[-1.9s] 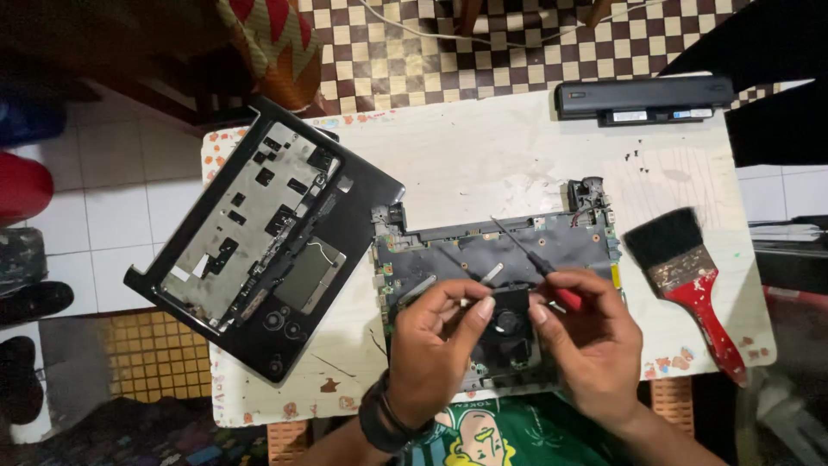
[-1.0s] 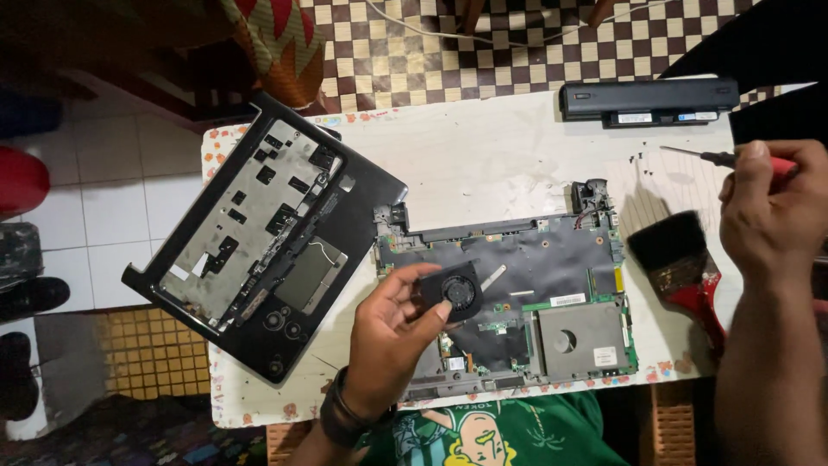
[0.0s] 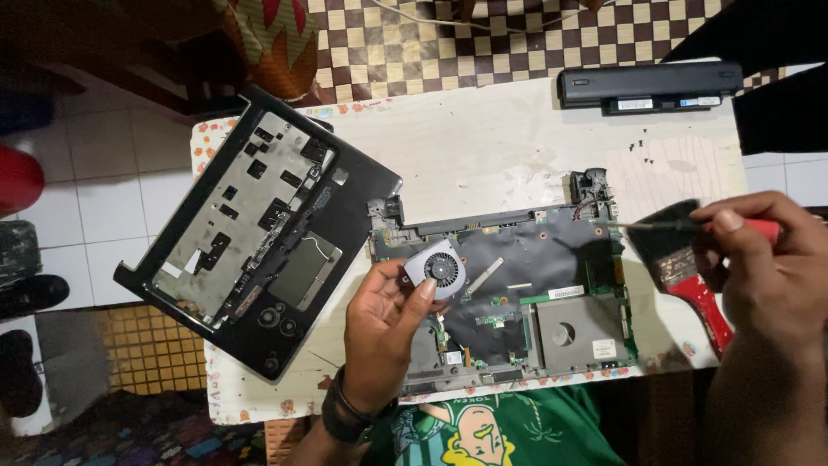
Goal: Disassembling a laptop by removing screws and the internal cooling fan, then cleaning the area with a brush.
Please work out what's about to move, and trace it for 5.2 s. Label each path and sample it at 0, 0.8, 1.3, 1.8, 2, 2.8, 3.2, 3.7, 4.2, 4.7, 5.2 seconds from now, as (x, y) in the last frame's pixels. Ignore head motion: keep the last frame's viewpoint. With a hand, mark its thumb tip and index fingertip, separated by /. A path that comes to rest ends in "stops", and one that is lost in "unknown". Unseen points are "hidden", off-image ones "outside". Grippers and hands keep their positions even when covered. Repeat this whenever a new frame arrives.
red-handled screwdriver: (699, 228) (787, 159) (693, 157) (678, 159) (682, 156) (701, 161) (680, 163) (686, 154) outside (719, 141) (718, 142)
right hand: (722, 211)/(705, 218) outside/(817, 158) (676, 174)/(658, 157) (666, 175)/(655, 146) (667, 174)/(659, 144) (683, 175)/(669, 161) (677, 180)/(645, 155) (683, 170)/(654, 140) (800, 107)/(786, 107) (735, 107)/(730, 133) (732, 109)/(727, 134)

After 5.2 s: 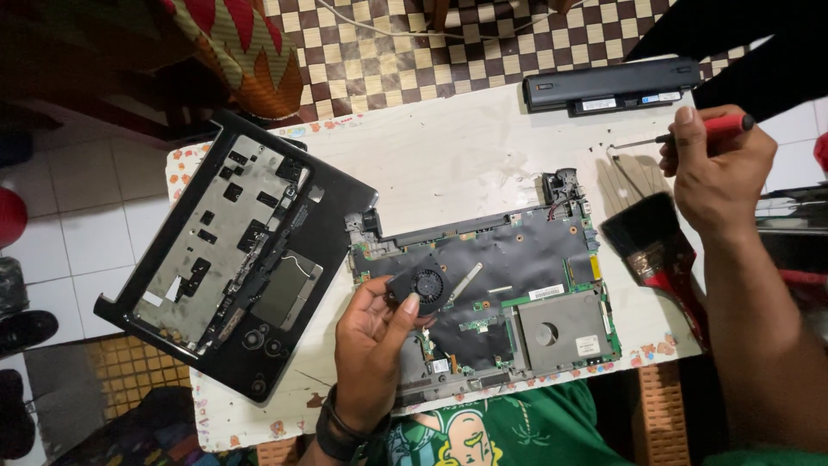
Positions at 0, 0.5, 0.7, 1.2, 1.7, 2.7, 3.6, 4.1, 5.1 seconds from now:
small black laptop cooling fan: (422, 283) (431, 299) (434, 308) (472, 290) (477, 293) (477, 303) (468, 302) (464, 302) (435, 313)
red-handled screwdriver: (677, 136) (696, 157) (673, 185) (618, 230) (608, 236) (605, 233) (557, 272) (646, 210) (676, 161)
left hand: (413, 301)/(407, 285) (409, 291)/(427, 290) (438, 265)/(443, 288) (510, 280)/(515, 251) (518, 288)/(520, 272) (517, 292)/(516, 284) (532, 304)/(532, 297) (508, 301)/(491, 282) (425, 302)/(447, 275)
right hand: (686, 104)/(685, 127) (715, 122)/(698, 150) (692, 153)/(668, 182) (631, 209)/(605, 224) (621, 212)/(595, 228) (628, 230)/(603, 218) (541, 305)/(552, 292) (596, 212)/(606, 203) (644, 159)/(652, 159)

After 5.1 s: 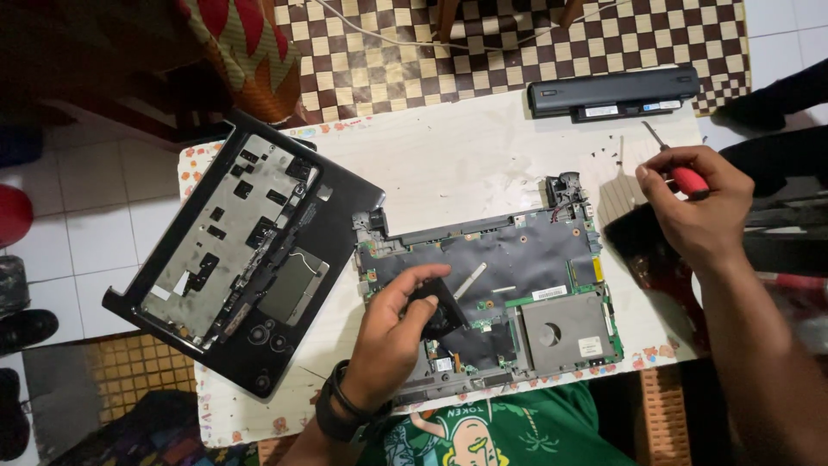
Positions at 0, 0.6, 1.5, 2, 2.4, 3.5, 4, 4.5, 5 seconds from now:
small black laptop cooling fan: (440, 311) (439, 300) (469, 308) (453, 333) (478, 355) stops
red-handled screwdriver: (675, 167) (666, 201) (582, 352) (581, 359) (602, 373) (601, 386) (602, 387) (598, 391) (587, 394)
left hand: (430, 299)/(451, 273) (436, 291)/(440, 265) (461, 311)/(476, 305) (481, 321)/(485, 317) (487, 338)/(494, 331) (484, 343)/(494, 338) (486, 342)/(493, 340) (482, 341)/(493, 340) (482, 334)/(492, 335)
right hand: (645, 166)/(652, 166) (666, 226)/(661, 210) (580, 375)/(559, 340) (587, 382)/(565, 347) (624, 404)/(595, 362) (613, 410)/(582, 375) (602, 412)/(572, 377) (598, 420)/(571, 382) (576, 416)/(556, 382)

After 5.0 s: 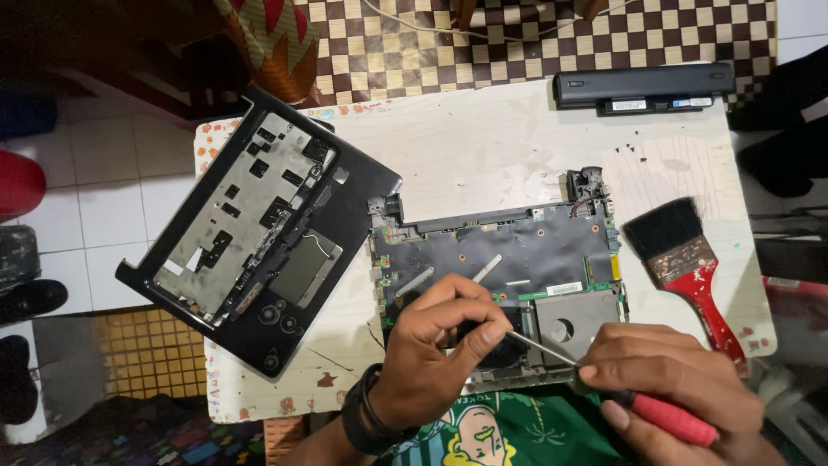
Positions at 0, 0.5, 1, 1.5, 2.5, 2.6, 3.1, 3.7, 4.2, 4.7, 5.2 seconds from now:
small black laptop cooling fan: (499, 347) (502, 347) (502, 352) (503, 366) (480, 363) (475, 363) (477, 362) (478, 357) (472, 355) (480, 360) (480, 362)
red-handled screwdriver: (611, 390) (607, 383) (619, 392) (621, 398) (623, 402) (623, 402) (617, 394) (620, 391) (631, 395) stops
left hand: (502, 323)/(511, 325) (503, 326)/(511, 326) (498, 329)/(511, 333) (493, 340)/(510, 354) (495, 352)/(498, 370) (497, 353)/(498, 372) (493, 348)/(499, 368) (495, 345)/(512, 350) (502, 356)/(511, 347) (495, 347)/(515, 349) (494, 350)/(511, 359)
right hand: (598, 410)/(578, 376) (594, 410)/(577, 376) (617, 419)/(595, 381) (618, 423)/(597, 393) (622, 429)/(594, 398) (622, 428)/(594, 401) (614, 419)/(585, 391) (620, 417)/(591, 383) (631, 420)/(600, 384) (632, 419)/(606, 382) (623, 423)/(597, 387)

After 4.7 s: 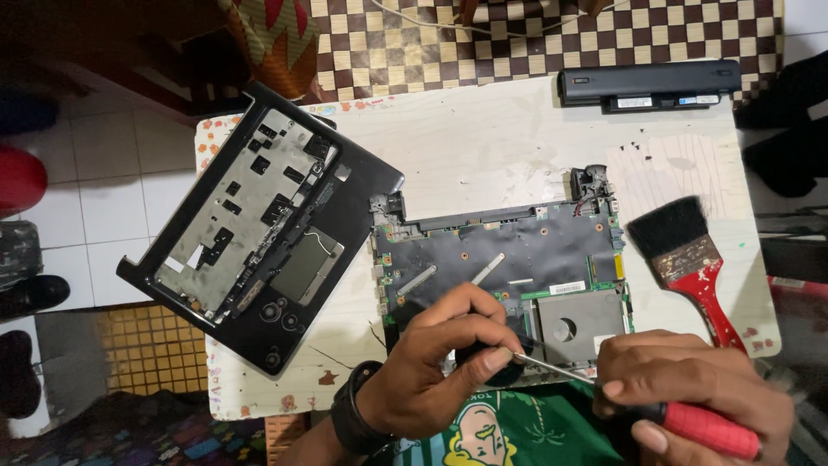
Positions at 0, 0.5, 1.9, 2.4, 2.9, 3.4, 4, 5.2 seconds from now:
small black laptop cooling fan: (484, 361) (484, 364) (484, 360) (482, 362) (478, 362) (487, 370) (488, 370) (471, 341)
left hand: (500, 348)/(520, 351) (498, 352)/(516, 361) (501, 347)/(514, 353) (499, 348)/(510, 358) (494, 345)/(507, 360) (497, 345)/(513, 358) (496, 347)/(509, 362) (480, 335)/(501, 322)
right hand: (637, 422)/(611, 385) (629, 427)/(602, 390) (621, 417)/(601, 402) (625, 418)/(596, 402) (631, 410)/(592, 385) (647, 417)/(605, 377) (646, 419)/(599, 377) (642, 413)/(590, 384)

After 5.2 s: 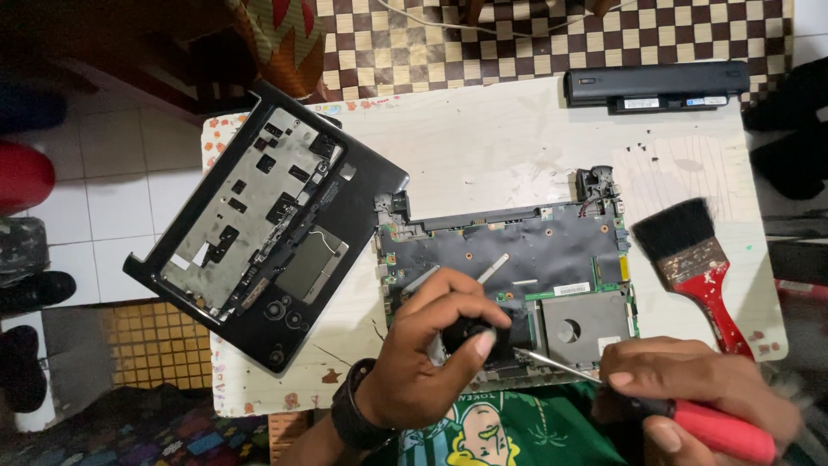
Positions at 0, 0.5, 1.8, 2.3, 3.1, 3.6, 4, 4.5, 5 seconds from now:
small black laptop cooling fan: (474, 339) (474, 324) (479, 325) (470, 318) (462, 313) (466, 307) stops
red-handled screwdriver: (644, 400) (619, 401) (609, 368) (594, 341) (585, 335) (590, 335) (583, 341) (580, 339) (570, 341)
left hand: (483, 333)/(504, 321) (488, 328)/(477, 277) (491, 330)/(483, 293) (485, 322)/(474, 290) (477, 317)/(461, 285) (477, 307)/(487, 284) (486, 310)/(494, 281) (482, 310)/(488, 276) (480, 308)/(482, 272)
right hand: (645, 414)/(593, 384) (611, 408)/(599, 370) (588, 393)/(616, 344) (639, 375)/(639, 341) (638, 363)/(599, 323) (618, 361)/(606, 322) (609, 369)/(596, 328) (601, 368)/(592, 327) (587, 372)/(573, 343)

